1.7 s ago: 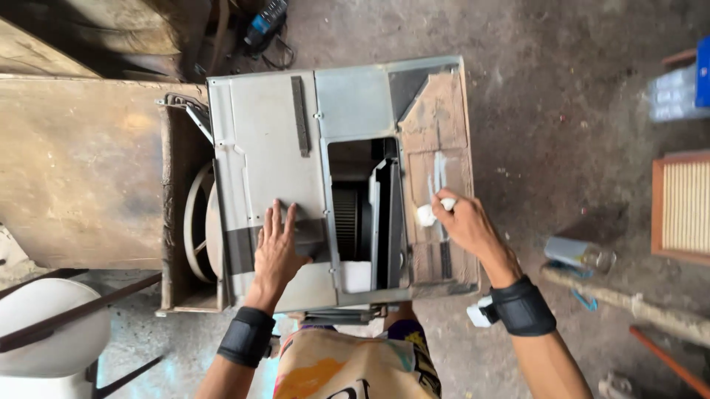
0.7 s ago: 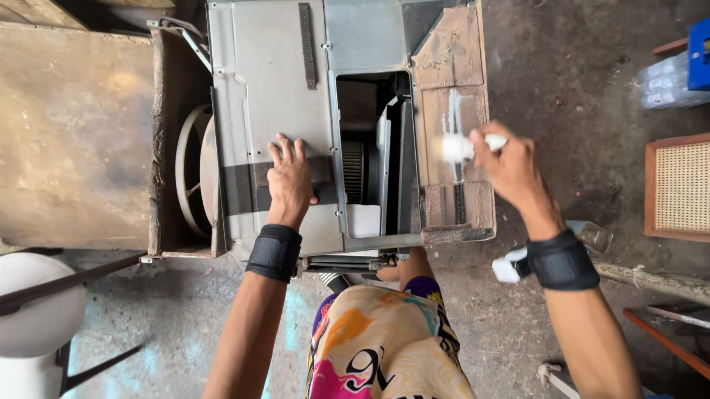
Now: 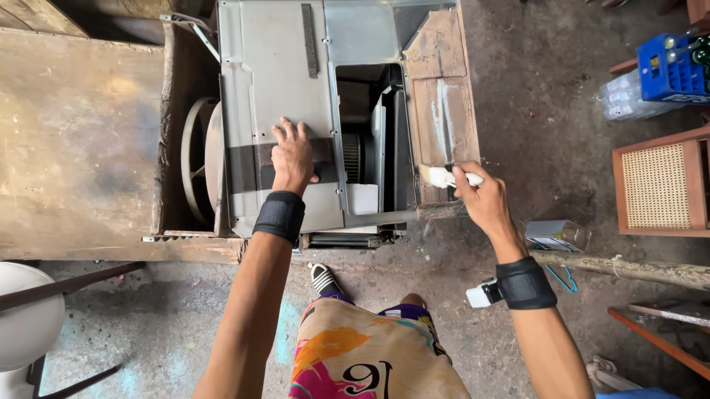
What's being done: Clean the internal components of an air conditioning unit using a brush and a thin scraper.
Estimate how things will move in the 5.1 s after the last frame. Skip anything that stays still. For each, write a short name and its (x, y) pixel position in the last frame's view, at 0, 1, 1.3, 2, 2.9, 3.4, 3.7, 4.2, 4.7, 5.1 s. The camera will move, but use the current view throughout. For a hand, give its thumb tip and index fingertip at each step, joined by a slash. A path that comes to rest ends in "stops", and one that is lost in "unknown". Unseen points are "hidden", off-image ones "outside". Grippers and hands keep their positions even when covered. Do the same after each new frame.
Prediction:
white-handled paintbrush: (447, 177) (453, 197) (501, 187) (458, 194) (401, 222) (367, 227) (397, 219) (351, 226) (383, 213) (357, 218)
left hand: (314, 180)/(296, 122) (313, 180)/(294, 121) (313, 179)/(293, 119) (311, 177)/(293, 118) (308, 173)/(291, 116) (309, 177)/(291, 115) (319, 178)/(298, 124) (314, 196)/(310, 165) (306, 197)/(313, 167) (305, 196)/(312, 171)
right hand: (463, 167)/(464, 167) (463, 187)/(466, 186) (489, 184)/(499, 184) (458, 195)/(464, 192) (405, 239)/(398, 237) (375, 241)/(366, 232) (397, 240)/(388, 227) (349, 247)/(337, 233) (382, 235)/(372, 220) (358, 237)/(347, 225)

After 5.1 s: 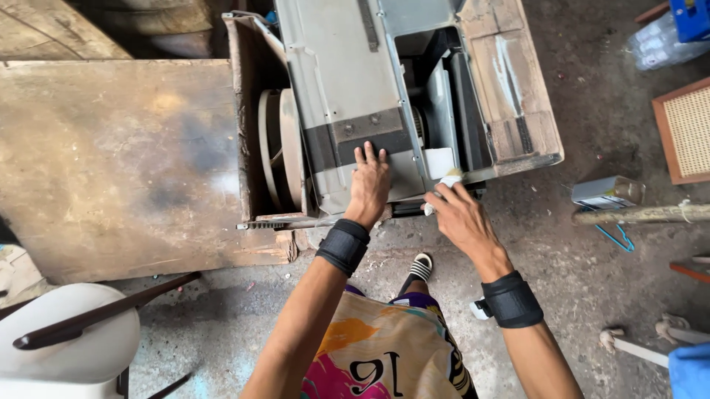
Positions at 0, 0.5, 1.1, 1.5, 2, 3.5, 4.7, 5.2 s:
white-handled paintbrush: (443, 188) (435, 190) (453, 190) (473, 182) (434, 195) (542, 154) (610, 121) (592, 137)
left hand: (378, 177)/(383, 152) (388, 185)/(386, 148) (382, 182)/(386, 148) (377, 177)/(381, 147) (388, 193)/(383, 150) (382, 192)/(381, 152) (365, 187)/(373, 160) (362, 184)/(366, 155)
right hand: (445, 208)/(433, 197) (441, 215)/(425, 201) (451, 207)/(439, 196) (468, 202)/(459, 191) (435, 216)/(421, 207) (544, 145)/(545, 141) (610, 114)/(615, 114) (596, 120)/(598, 120)

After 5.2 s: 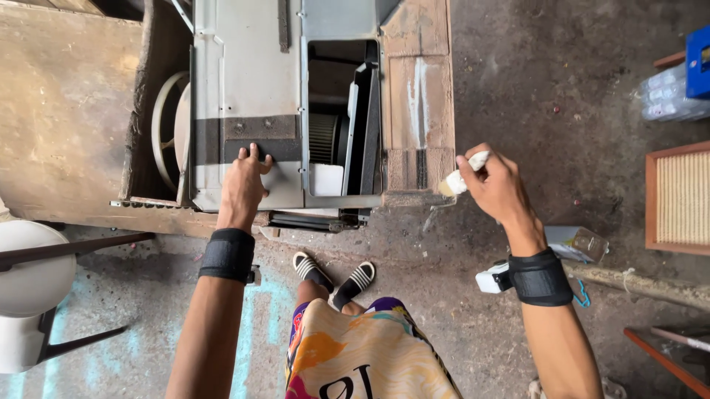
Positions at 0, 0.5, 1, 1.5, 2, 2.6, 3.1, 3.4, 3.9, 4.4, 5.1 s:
white-handled paintbrush: (460, 176) (437, 66) (435, 117) (425, 51) (444, 141) (441, 121) (462, 98) (460, 124) (466, 122) (462, 121) (500, 172)
left hand: (260, 183)/(267, 154) (250, 171)/(271, 155) (259, 183)/(271, 155) (264, 182)/(273, 156) (266, 173)/(273, 166) (265, 172)/(273, 166) (264, 183)/(276, 164) (262, 171)/(273, 161) (265, 171)/(275, 160) (264, 173)/(270, 167) (260, 245)/(254, 257)
right hand: (464, 159)/(470, 160) (431, 58)/(443, 60) (430, 106)/(440, 108) (423, 39)/(431, 41) (443, 130)/(450, 134) (438, 114)/(443, 110) (461, 100)/(464, 92) (445, 126)/(456, 126) (448, 128)/(458, 125) (446, 127)/(455, 122) (492, 173)/(486, 170)

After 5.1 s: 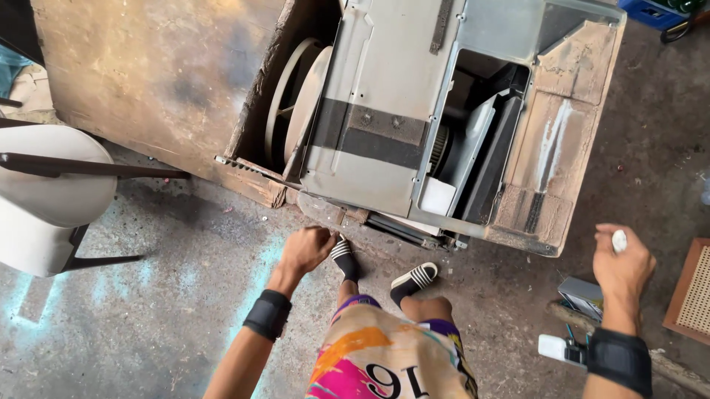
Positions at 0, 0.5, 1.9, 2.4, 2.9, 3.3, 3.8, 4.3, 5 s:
white-handled paintbrush: (619, 242) (617, 308) (645, 338) (629, 299) (641, 269) (647, 235) (652, 225) (643, 225) (650, 228)
thin scraper with wooden handle: hidden hidden (594, 294) (584, 272) (589, 258) (593, 229) (597, 222) (585, 214) (592, 221)
left hand: (337, 236)/(324, 246) (341, 221)/(335, 222) (442, 198)/(437, 156) (398, 192)/(389, 120) (394, 194)/(388, 125) (393, 195)/(391, 128) (393, 196)/(393, 131) stops
right hand: (609, 239)/(602, 233) (603, 291)/(605, 294) (572, 297)/(594, 289) (565, 272)/(586, 263) (572, 260)/(593, 245) (572, 235)/(593, 222) (574, 226)/(592, 217) (568, 223)/(584, 206) (572, 228)/(590, 210)

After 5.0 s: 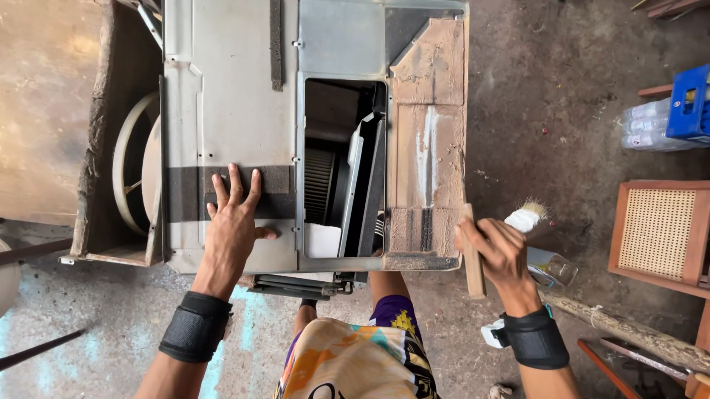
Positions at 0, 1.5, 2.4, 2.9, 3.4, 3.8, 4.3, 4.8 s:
white-handled paintbrush: (518, 223) (518, 248) (501, 320) (510, 295) (494, 296) (513, 292) (513, 269) (517, 271)
thin scraper with wooden handle: (469, 224) (452, 226) (462, 238) (471, 211) (464, 218) (472, 207) (473, 188) (471, 191)
left hand: (274, 237)/(259, 172) (277, 238)/(259, 173) (306, 198)/(267, 157) (311, 200)/(276, 157) stops
right hand: (456, 231)/(462, 215) (468, 254)/(449, 226) (454, 263)/(469, 237) (458, 240)/(473, 212) (450, 244)/(470, 217) (465, 240)/(479, 212) (462, 216)/(477, 187) (465, 219)/(477, 191)

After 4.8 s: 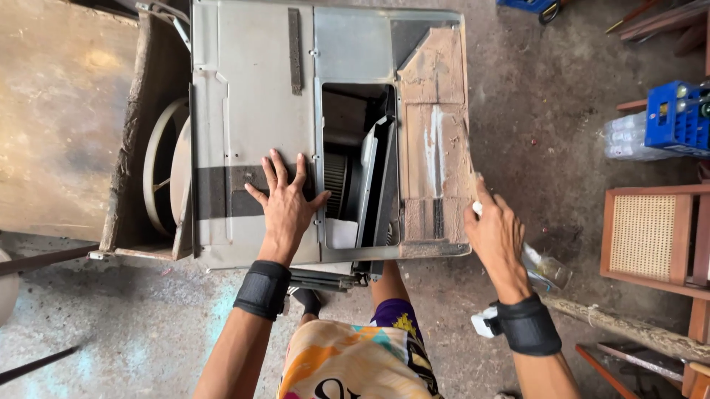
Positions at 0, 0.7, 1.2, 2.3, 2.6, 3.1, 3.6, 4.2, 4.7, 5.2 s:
white-handled paintbrush: (521, 247) (525, 245) (501, 233) (488, 222) (507, 225) (530, 310) (509, 278) (543, 334) (535, 332) (500, 327)
thin scraper with wooden handle: (476, 177) (475, 174) (450, 169) (431, 162) (437, 169) (446, 247) (439, 208) (475, 250) (472, 250) (464, 245)
right hand: (472, 203)/(481, 177) (475, 196)/(484, 173) (451, 196)/(459, 170) (432, 190)/(436, 165) (440, 192)/(444, 169) (456, 276)/(456, 249) (444, 234)/(447, 210) (470, 278)/(481, 252) (466, 278)/(478, 258) (457, 267)/(469, 249)

